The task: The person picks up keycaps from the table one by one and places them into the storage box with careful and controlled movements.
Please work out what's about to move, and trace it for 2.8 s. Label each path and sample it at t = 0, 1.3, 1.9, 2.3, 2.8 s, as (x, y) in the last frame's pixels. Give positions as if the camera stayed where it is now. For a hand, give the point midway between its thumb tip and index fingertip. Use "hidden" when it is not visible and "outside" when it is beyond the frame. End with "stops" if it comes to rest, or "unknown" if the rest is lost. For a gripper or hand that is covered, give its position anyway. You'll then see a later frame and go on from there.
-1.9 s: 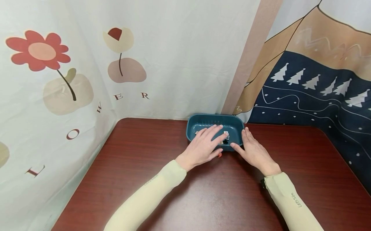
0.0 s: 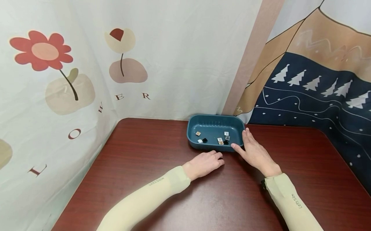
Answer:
left hand: (214, 164) (211, 161) (216, 147) (217, 140) unknown

